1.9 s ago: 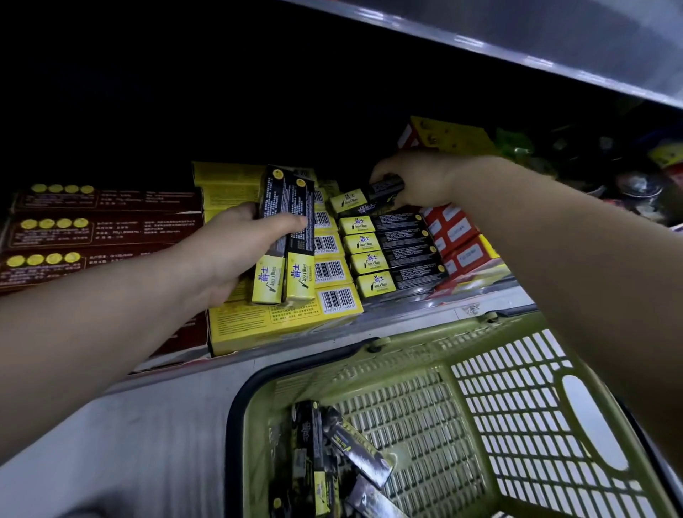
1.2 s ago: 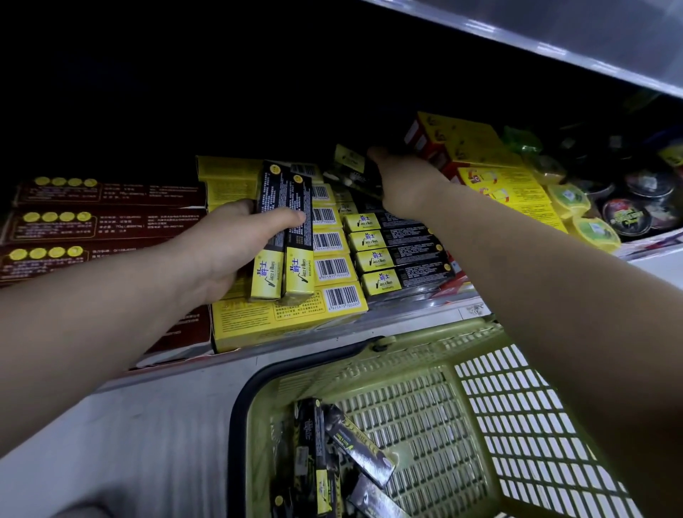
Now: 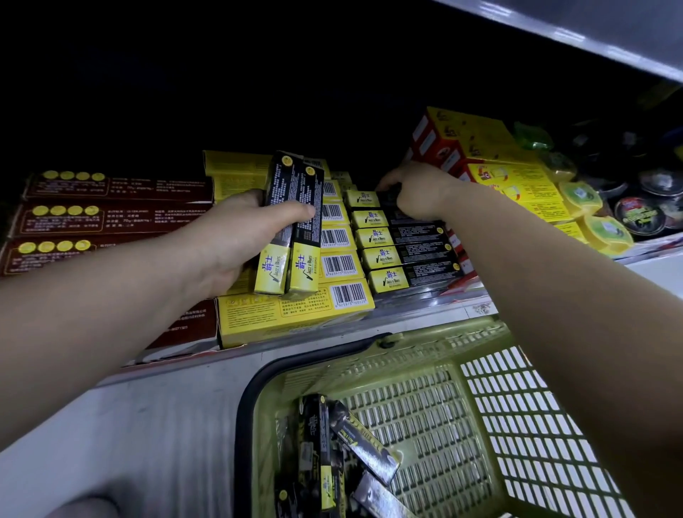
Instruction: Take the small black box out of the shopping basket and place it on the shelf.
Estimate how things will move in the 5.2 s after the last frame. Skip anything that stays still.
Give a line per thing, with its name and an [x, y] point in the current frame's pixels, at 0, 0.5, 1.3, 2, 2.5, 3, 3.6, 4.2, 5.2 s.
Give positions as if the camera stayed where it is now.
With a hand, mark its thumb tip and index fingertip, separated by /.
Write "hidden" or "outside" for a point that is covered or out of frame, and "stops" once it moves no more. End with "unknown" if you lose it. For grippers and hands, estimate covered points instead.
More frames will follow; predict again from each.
small black and yellow box: [306, 230] [328, 222] [373, 176] [375, 181] stops
small black and yellow box: [277, 223] [291, 215] [286, 204] [326, 188] [360, 160] [365, 165] [373, 173] stops
small black and yellow box: [365, 442] [365, 442] [365, 442] [365, 442] [365, 442] [365, 442] [374, 469] [374, 426] [371, 454]
left hand: [317, 206]/[300, 203] [344, 207]/[332, 210] [308, 184]/[307, 189] [347, 194]/[334, 161] [326, 222]/[318, 168] [335, 229]/[343, 190] [415, 453]/[428, 449] [370, 438]/[372, 441] [386, 434]/[378, 437]
right hand: [409, 192]/[375, 178] [334, 240]/[321, 146] [414, 180]/[389, 155] [324, 199]/[307, 163] [376, 170]/[353, 139] [378, 175]/[363, 159] [374, 480]/[370, 432] [381, 453]/[378, 428] outside

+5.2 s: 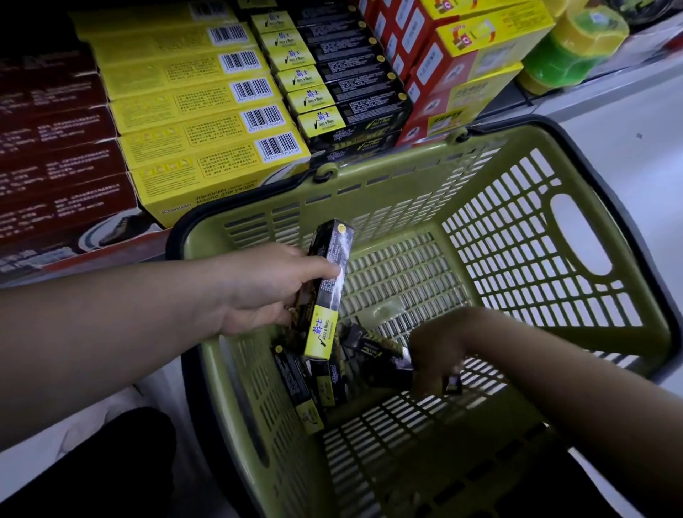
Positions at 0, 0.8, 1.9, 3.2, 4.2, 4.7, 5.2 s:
small black and yellow box: [377, 348] [377, 345] [368, 111] [353, 97] [354, 80] stops
small black and yellow box: [328, 290] [332, 298] [261, 97] [251, 94] [336, 39] [323, 53] [343, 58]
small black and yellow box: [414, 379] [308, 280] [216, 68] [209, 80] [218, 99] [243, 99] [243, 72]
left hand: [343, 274]/[343, 283] [355, 287]/[334, 270] [271, 63]/[272, 71] [261, 55]/[268, 72] [232, 43]/[258, 91] [259, 47]/[281, 82] [271, 28]/[257, 52]
right hand: [414, 399]/[420, 383] [385, 364]/[376, 327] [391, 47]/outside [374, 99]/[359, 49] [357, 39]/outside [353, 124]/[298, 32] [295, 99]/outside

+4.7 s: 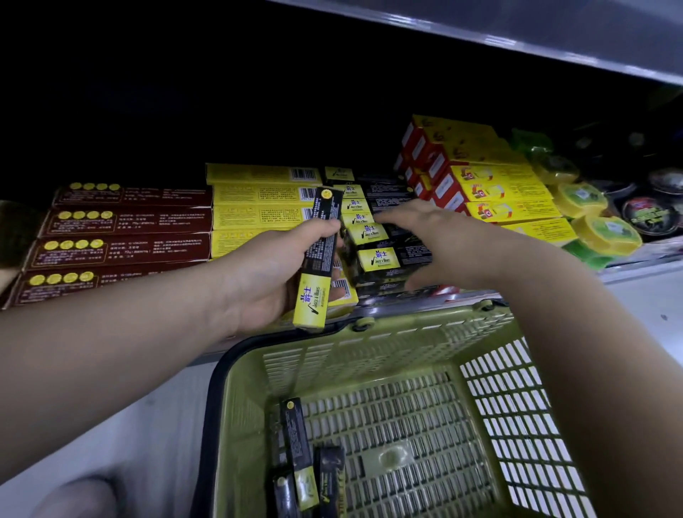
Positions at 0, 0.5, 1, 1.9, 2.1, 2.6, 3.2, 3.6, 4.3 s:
small black and yellow box: [386, 231] [400, 236] stops
small black and yellow box: [318, 257] [327, 245] [391, 202] [392, 218] stops
small black and yellow box: [300, 453] [300, 453] [300, 453] [300, 453] [300, 453] [300, 453] [338, 434] [305, 427] [312, 414]
small black and yellow box: [332, 482] [332, 482] [332, 482] [332, 482] [332, 482] [332, 482] [332, 482] outside [353, 435]
left hand: [341, 225]/[350, 247] [358, 228]/[338, 226] [366, 270]/[338, 221] [371, 288]/[341, 215] [363, 344]/[372, 303] [353, 436]/[370, 430] [370, 434]/[327, 439] [342, 422]/[325, 410] [358, 390]/[355, 410]
right hand: [400, 285]/[370, 211] [360, 268]/[335, 169] [397, 204]/[384, 174] [398, 289]/[399, 232] [387, 375]/[387, 356] [296, 496]/[321, 423] [340, 459]/[348, 473] [349, 505]/[333, 461] [373, 436]/[374, 401]

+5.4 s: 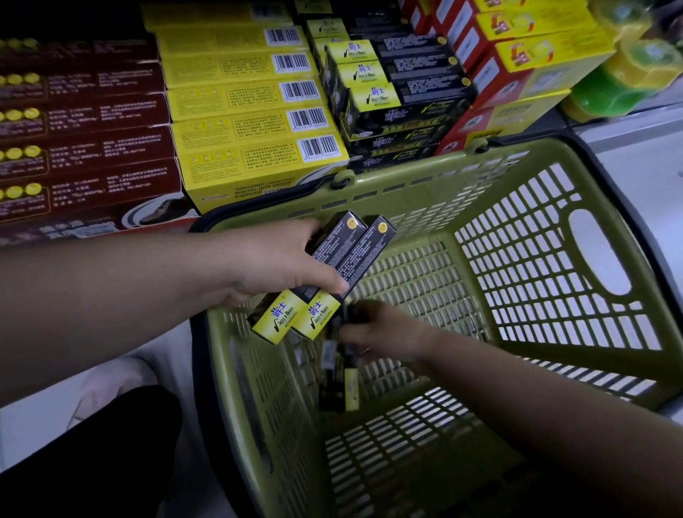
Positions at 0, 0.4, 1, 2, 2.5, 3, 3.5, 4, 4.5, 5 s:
small black and yellow box: [308, 277] [335, 187] [224, 68] [277, 60] [272, 66] [249, 51] [259, 41] [279, 16] outside outside
small black and yellow box: [344, 278] [384, 185] [267, 50] [312, 43] [312, 53] outside [365, 9] stops
small black and yellow box: [339, 361] [421, 233] outside [368, 32] [376, 34] stops
left hand: [348, 291]/[352, 258] [396, 197]/[403, 158] [277, 49]/[282, 58] [325, 48]/[316, 37] [317, 42]/[308, 43] outside/[278, 28] outside/[279, 31] outside [311, 41]/[301, 15] [326, 44]/outside
right hand: [328, 338]/[329, 332] [428, 192]/[415, 176] outside [368, 24]/[354, 8] [335, 35]/outside outside [412, 15]/outside [333, 13]/outside outside [431, 15]/outside

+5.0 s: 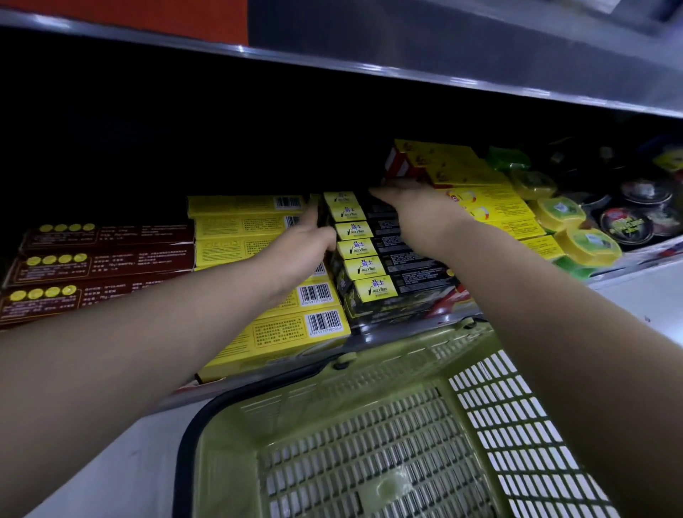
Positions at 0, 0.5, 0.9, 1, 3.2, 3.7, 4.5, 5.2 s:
left hand: [335, 239]/[325, 195] [355, 208]/[328, 192] [363, 270]/[328, 215] [369, 296]/[333, 229] [406, 143]/[393, 113] [419, 159]/[409, 151] [480, 275]/[465, 203] [495, 275]/[449, 216]
right hand: [418, 219]/[368, 177] [382, 326]/[411, 264] [385, 318]/[411, 260] [385, 315]/[407, 260] [492, 179]/[488, 183] [488, 166]/[483, 165] [555, 244]/[559, 223] [540, 218]/[525, 211]

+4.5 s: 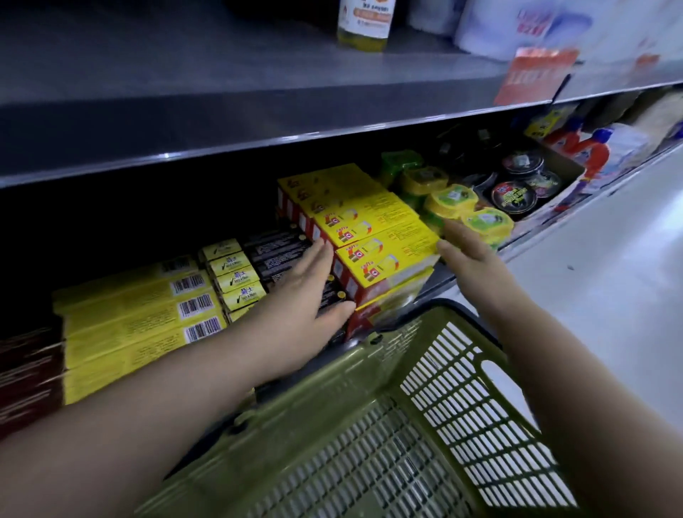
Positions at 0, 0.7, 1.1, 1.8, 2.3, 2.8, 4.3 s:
left hand: [357, 298]/[331, 230] [382, 288]/[330, 241] [373, 311]/[333, 257] [297, 331]/[264, 246] [264, 340]/[221, 291] [192, 326]/[184, 269] outside
right hand: [436, 240]/[438, 218] [420, 218]/[408, 214] [429, 239]/[438, 240] [365, 302]/[374, 244] [278, 360]/[260, 315] [216, 370]/[200, 322] outside

